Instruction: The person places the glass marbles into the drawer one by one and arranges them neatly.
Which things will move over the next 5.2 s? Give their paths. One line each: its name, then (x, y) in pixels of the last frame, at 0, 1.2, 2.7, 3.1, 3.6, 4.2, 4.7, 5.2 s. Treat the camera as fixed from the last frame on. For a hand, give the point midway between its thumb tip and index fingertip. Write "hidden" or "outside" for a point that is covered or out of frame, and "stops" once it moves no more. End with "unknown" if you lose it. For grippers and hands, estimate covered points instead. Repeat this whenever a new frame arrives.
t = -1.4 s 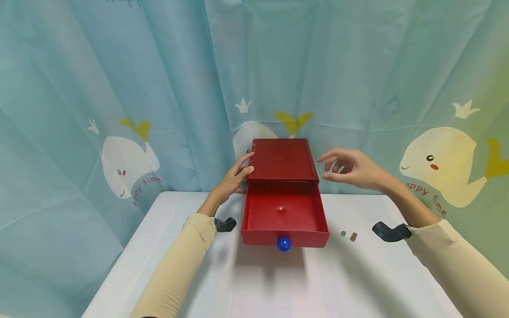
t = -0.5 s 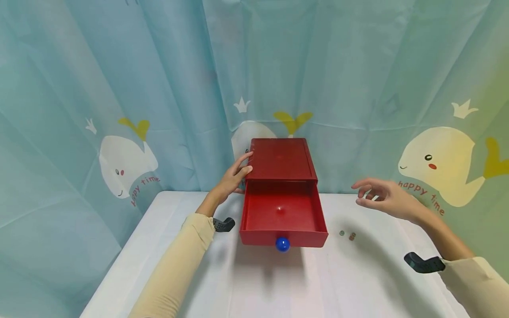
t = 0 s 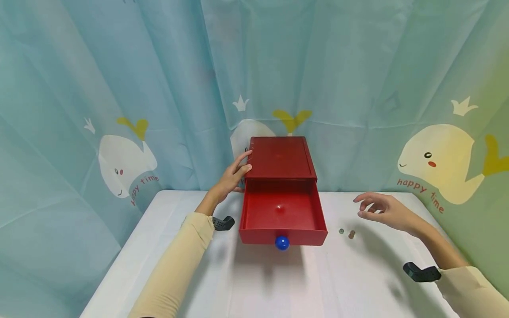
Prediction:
amber glass marble: (352, 232) (352, 232) (353, 233) (354, 232) (357, 229) (360, 208) (362, 183) (362, 167)
right hand: (358, 210) (353, 234) (354, 236) (354, 235) (359, 231) (361, 212) (364, 188) (365, 171)

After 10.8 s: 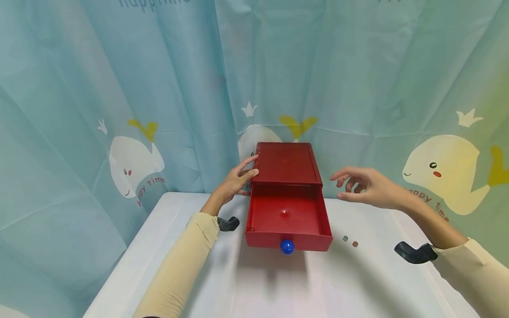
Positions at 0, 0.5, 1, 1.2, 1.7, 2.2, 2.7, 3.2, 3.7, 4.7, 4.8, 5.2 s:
right hand: (336, 190) (348, 201) (352, 218) (352, 224) (354, 237) (355, 244) stops

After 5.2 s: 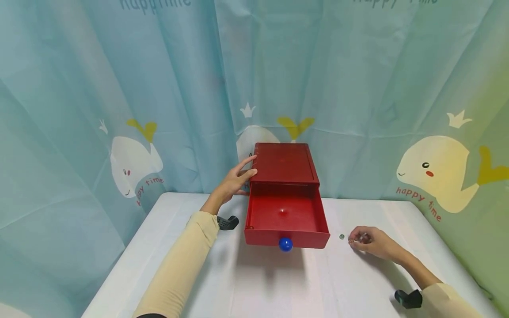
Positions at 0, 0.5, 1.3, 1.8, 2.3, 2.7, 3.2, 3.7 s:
reddish-brown glass marble: (352, 241) (353, 232) (358, 198) (360, 178) (354, 167) (338, 162) (311, 164) hidden
right hand: (351, 244) (355, 236) (360, 203) (362, 183) (356, 173) (340, 167) (313, 168) unknown

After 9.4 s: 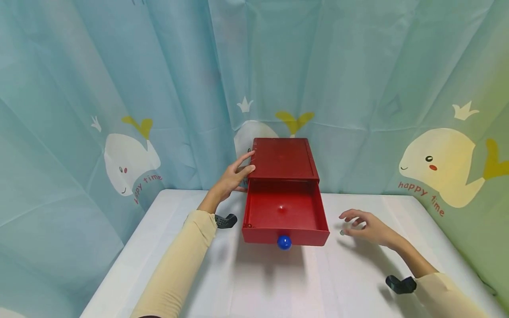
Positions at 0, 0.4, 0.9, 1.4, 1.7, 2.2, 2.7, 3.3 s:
green glass marble: (342, 232) (342, 232) (342, 232) (342, 233) (343, 233) (343, 232) (342, 231) (344, 222)

